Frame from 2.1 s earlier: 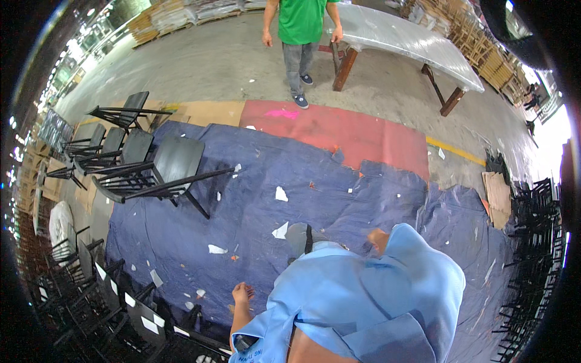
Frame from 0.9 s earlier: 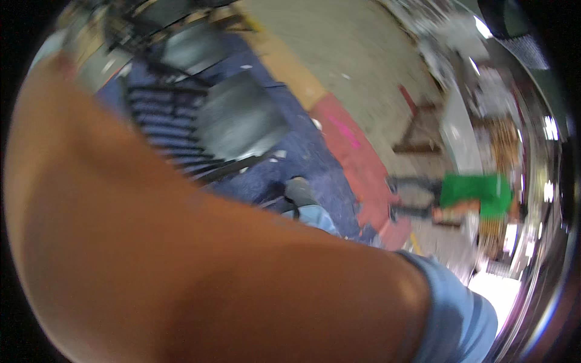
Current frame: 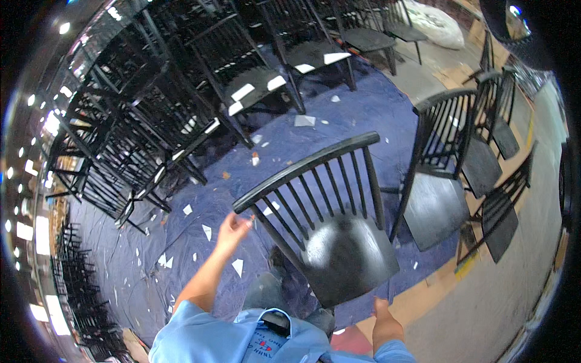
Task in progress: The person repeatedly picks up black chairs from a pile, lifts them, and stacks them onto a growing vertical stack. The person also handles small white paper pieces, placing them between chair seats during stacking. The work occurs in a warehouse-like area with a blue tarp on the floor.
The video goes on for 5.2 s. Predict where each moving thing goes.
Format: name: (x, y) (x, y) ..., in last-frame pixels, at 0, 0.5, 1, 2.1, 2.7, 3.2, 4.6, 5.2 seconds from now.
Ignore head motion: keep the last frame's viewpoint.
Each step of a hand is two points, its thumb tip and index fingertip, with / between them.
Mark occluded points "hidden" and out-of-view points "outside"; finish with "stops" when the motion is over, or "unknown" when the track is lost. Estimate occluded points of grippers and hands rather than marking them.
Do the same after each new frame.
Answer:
black spindle-back chair: (338, 238) (343, 233) (348, 232) (98, 129) (46, 101) (52, 105) (78, 98) (84, 99)
left hand: (256, 227)/(248, 214) (307, 258)/(301, 252) (318, 275)/(320, 277) (55, 251)/(34, 226) unknown
right hand: (375, 296)/(381, 299) (386, 249)/(400, 248) (384, 243)/(397, 244) (200, 130)/(215, 111) unknown

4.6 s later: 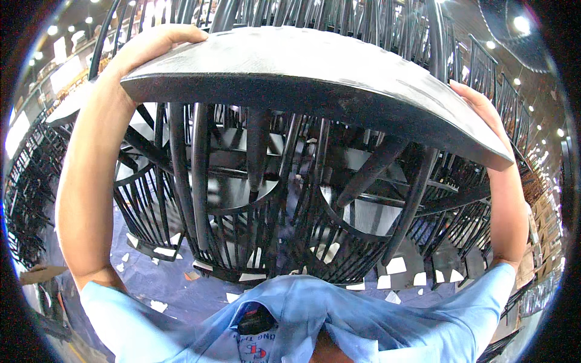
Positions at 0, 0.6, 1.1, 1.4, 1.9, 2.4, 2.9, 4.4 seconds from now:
black spindle-back chair: (309, 77) (298, 88) (304, 101) (304, 102) (327, 110) (339, 124) (359, 302) hidden
left hand: (199, 34)/(206, 44) (203, 50)/(209, 60) (205, 49)/(214, 56) (196, 45)/(207, 50) (189, 35)/(204, 55) (117, 80)/(132, 81) (139, 221)/(146, 212) (386, 305)/(384, 305)
right hand: (454, 82)/(437, 90) (432, 83)/(416, 93) (433, 92)/(416, 104) (442, 91)/(424, 110) (493, 156)/(484, 155) (449, 337)/(488, 292) outside (454, 348)/(453, 346)

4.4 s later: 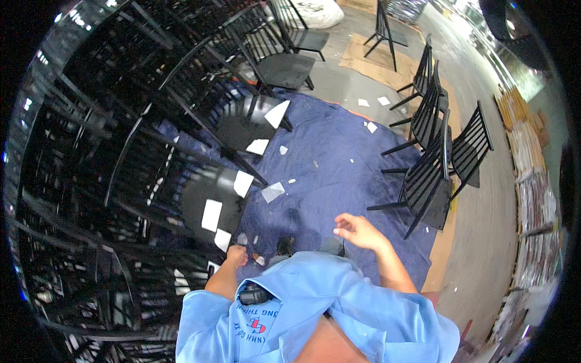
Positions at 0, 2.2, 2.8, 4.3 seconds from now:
left hand: (245, 249)/(246, 249) (377, 6)/(378, 6) outside (286, 4)/(286, 6)
right hand: (336, 232)/(338, 222) (394, 48)/(392, 50) (361, 31)/(361, 33) outside

